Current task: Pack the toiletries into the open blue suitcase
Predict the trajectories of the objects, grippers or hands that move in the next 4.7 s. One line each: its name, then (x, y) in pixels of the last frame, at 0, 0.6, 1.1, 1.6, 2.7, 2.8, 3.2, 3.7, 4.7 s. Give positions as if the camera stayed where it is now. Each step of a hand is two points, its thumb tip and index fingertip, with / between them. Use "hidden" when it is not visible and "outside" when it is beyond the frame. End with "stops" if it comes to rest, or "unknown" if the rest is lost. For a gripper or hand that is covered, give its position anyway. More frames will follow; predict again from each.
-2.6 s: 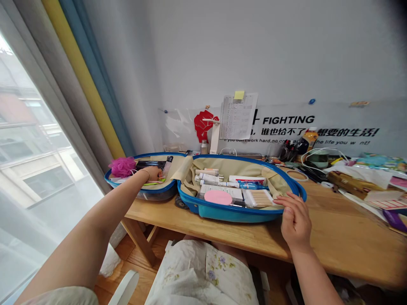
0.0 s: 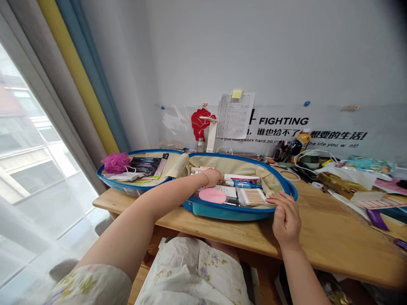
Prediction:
slim green toothbrush: hidden hidden (154, 178) (161, 156) (209, 183) (206, 184) stops
slim green toothbrush: hidden hidden hidden hidden hidden hidden (148, 179) (150, 178) (195, 158)
left hand: (215, 182)/(224, 183) (164, 161)/(168, 162) (152, 179)/(153, 178) (162, 159)/(162, 158) (208, 184)/(212, 182) (208, 174)/(212, 171) (159, 165)/(161, 167) (149, 181)/(152, 178) (190, 161)/(192, 157)

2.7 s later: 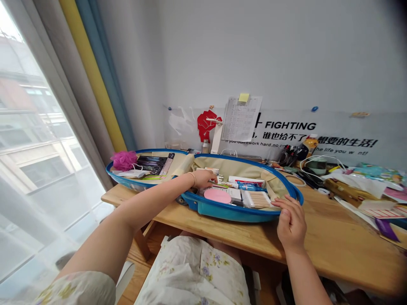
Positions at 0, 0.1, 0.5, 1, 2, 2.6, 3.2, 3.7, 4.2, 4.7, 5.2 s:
slim green toothbrush: hidden hidden (154, 178) (156, 177) (202, 159) (219, 187) stops
slim green toothbrush: hidden hidden hidden hidden hidden (154, 177) (154, 177) (154, 177) (160, 165) (211, 176) (218, 184)
left hand: (212, 185)/(216, 183) (213, 175)/(217, 172) (166, 164)/(167, 166) (154, 179)/(158, 177) (196, 161)/(197, 157) (210, 189)/(216, 184) (211, 173)/(215, 172) (154, 178)/(156, 178) (159, 171)/(157, 169) (207, 178)/(209, 174) (211, 183)/(213, 180)

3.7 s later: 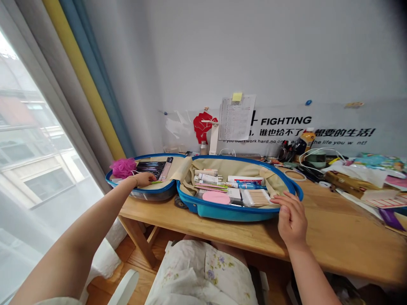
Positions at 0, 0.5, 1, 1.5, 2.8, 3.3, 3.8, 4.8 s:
slim green toothbrush: (153, 182) (158, 169) (209, 177) (216, 184) (216, 186) (219, 189) (220, 189) (209, 184)
left hand: (153, 183)/(156, 183) (158, 176)/(156, 174) (206, 180)/(207, 175) (210, 184)/(212, 180) (208, 184)/(213, 182) (212, 192)/(219, 189) (214, 188)/(220, 188) (151, 167)/(146, 162)

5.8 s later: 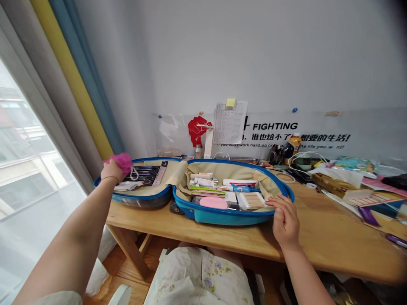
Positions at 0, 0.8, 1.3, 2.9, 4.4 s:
pink mesh bath pouf: (121, 164) (252, 180) (259, 182) (254, 180) (254, 180)
white plastic packet: (127, 186) (127, 186) (127, 186) (137, 156) (227, 183)
left hand: (122, 164)/(120, 163) (240, 181)/(246, 177) (246, 186)/(254, 179) (143, 149)/(142, 152) (207, 162)/(209, 155)

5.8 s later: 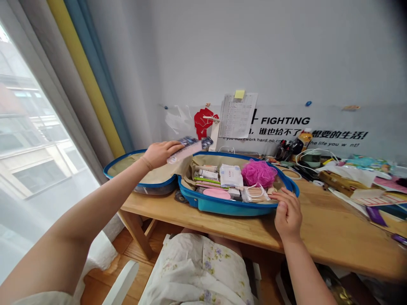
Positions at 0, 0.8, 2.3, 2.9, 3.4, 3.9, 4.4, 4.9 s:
multipack of dark toothbrushes: (188, 148) (210, 176) stops
open blue suitcase: (200, 186) (200, 186) (200, 186) (200, 186) (199, 185) (210, 187) (237, 188) (250, 189)
left hand: (172, 155)/(182, 147) (191, 177)/(207, 175) (217, 182)/(211, 172) (173, 166)/(177, 161) (148, 187)/(152, 184) (162, 188)/(166, 187) (198, 194)/(202, 193) (193, 191)/(200, 185)
right hand: (281, 203)/(269, 198) (281, 203)/(269, 198) (281, 202)/(269, 197) (281, 202)/(269, 197) (250, 205)/(252, 200) (272, 211)/(276, 207) (336, 224)/(335, 217) (275, 188)/(284, 184)

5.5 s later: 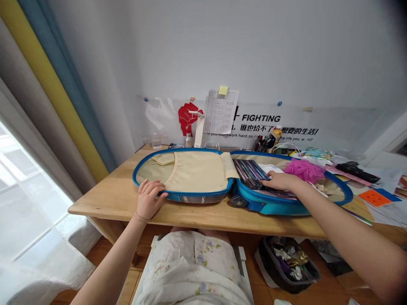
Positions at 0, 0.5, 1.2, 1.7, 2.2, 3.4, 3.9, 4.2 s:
multipack of dark toothbrushes: (254, 176) (261, 173) (195, 161) (181, 164) stops
white plastic packet: (272, 170) (272, 170) (272, 170) (272, 170) (272, 170) (267, 169) (268, 165) (207, 150)
left hand: (166, 190)/(165, 191) (164, 187)/(166, 183) (164, 187)/(167, 181) (165, 190)/(164, 176) (166, 191)/(164, 177) unknown
right hand: (258, 181)/(266, 176) (272, 172)/(274, 169) (205, 157)/(200, 148) (187, 162)/(184, 157) (185, 178)/(178, 167) (260, 172)/(265, 165) (268, 165)/(272, 159) (217, 159)/(212, 147)

